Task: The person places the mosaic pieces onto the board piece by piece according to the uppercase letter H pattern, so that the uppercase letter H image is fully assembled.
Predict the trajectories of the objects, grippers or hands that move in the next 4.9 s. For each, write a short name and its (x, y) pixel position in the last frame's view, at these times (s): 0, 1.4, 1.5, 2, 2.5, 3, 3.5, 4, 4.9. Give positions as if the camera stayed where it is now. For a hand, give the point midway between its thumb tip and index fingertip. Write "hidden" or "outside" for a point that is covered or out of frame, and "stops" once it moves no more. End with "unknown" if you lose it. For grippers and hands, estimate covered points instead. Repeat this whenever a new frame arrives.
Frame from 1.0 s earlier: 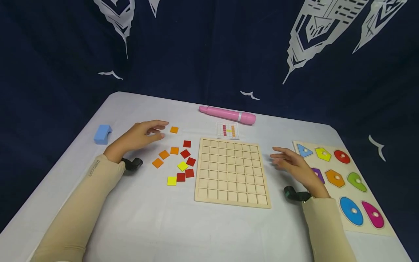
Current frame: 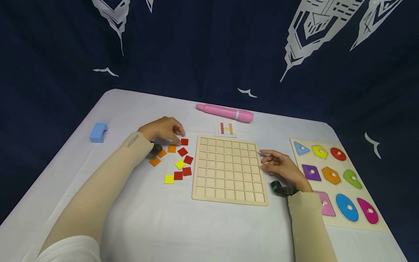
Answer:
red square mosaic tile: (185, 142) (200, 140) (204, 140) (218, 143) (220, 146) stops
left hand: (186, 141) (201, 142) (205, 142) (219, 144) (221, 146) (220, 148) (221, 150) (216, 145) (191, 142)

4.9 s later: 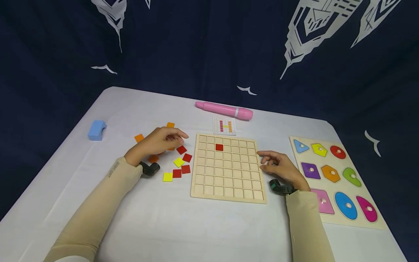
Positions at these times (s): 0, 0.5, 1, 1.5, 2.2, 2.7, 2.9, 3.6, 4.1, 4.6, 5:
red square mosaic tile: (181, 150) (181, 150) (182, 150) (188, 145) (206, 149) (219, 147) (222, 147) (219, 154) stops
left hand: (189, 140) (185, 148) (185, 150) (190, 146) (208, 150) (221, 147) (224, 147) (221, 154) (222, 154) (222, 155) (214, 156)

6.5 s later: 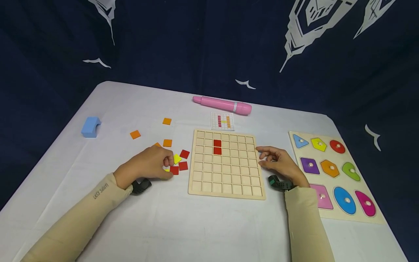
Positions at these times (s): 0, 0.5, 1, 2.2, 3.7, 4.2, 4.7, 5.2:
red square mosaic tile: (174, 170) (176, 166) (187, 163) (219, 151) (218, 159) stops
left hand: (175, 172) (176, 169) (188, 164) (222, 152) (220, 157) (203, 158) (186, 160) (185, 164)

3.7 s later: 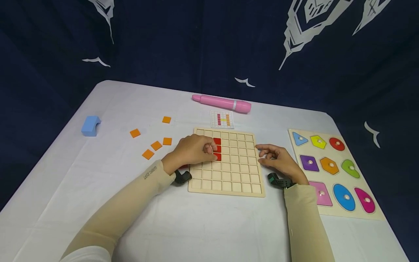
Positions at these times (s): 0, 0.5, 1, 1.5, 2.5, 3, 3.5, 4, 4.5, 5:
red square mosaic tile: (183, 164) (183, 164) (183, 164) (183, 165) (196, 164) (211, 169) (216, 167) stops
left hand: (219, 155) (202, 156) (185, 159) (185, 163) (196, 166) (212, 170) (217, 167) (219, 166) (219, 166) (214, 157)

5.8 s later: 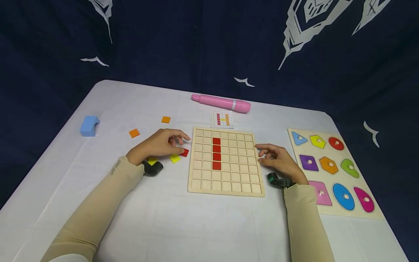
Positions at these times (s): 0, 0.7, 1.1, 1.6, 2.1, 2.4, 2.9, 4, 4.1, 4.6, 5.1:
red square mosaic tile: (185, 153) (184, 150) (185, 150) (188, 149) (195, 151) (202, 156) (214, 165) (217, 174) stops
left hand: (190, 146) (187, 150) (186, 150) (189, 150) (197, 152) (203, 158) (216, 167) (218, 175) (218, 176) (219, 177) (218, 173)

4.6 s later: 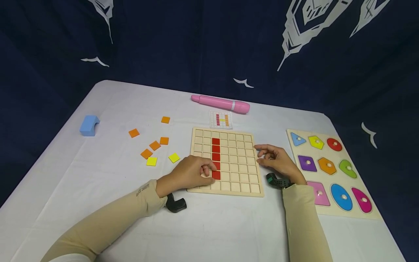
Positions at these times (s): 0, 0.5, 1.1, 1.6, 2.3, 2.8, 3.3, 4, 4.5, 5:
yellow square mosaic tile: (152, 162) (152, 162) (152, 162) (152, 162) (152, 162) (152, 161) (156, 157) (176, 151) (198, 150) (218, 153)
left hand: (219, 177) (217, 173) (191, 165) (167, 156) (155, 159) (155, 163) (159, 158) (177, 153) (200, 152) (220, 154)

